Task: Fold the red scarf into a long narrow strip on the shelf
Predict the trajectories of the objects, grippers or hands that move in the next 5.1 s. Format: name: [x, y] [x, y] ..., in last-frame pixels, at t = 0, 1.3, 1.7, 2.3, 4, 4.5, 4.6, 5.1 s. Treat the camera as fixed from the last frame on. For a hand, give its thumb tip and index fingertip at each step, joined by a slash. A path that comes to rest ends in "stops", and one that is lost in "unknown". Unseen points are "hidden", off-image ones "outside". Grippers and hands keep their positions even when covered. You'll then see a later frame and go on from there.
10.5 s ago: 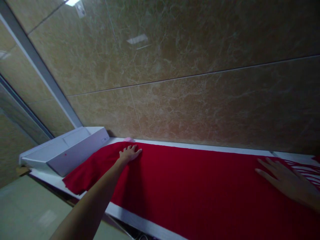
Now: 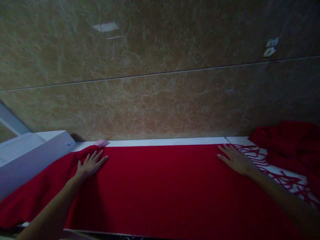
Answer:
right hand: [217, 156]/[218, 147] [216, 156]/[217, 147] [216, 153]/[217, 146] [216, 155]/[217, 146] [220, 156]/[218, 149] [223, 160]/[217, 155] [223, 160]/[217, 155] [221, 159]/[217, 155]

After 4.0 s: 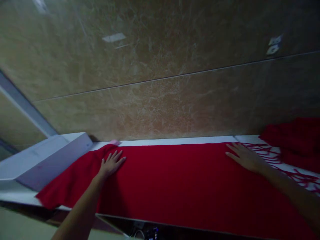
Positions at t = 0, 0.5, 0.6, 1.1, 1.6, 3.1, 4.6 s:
right hand: [228, 155]/[226, 148] [231, 159]/[225, 155] [231, 159]/[225, 155] [229, 158]/[225, 154] [230, 154]/[226, 149] [222, 154]/[223, 146] [224, 153]/[229, 140]

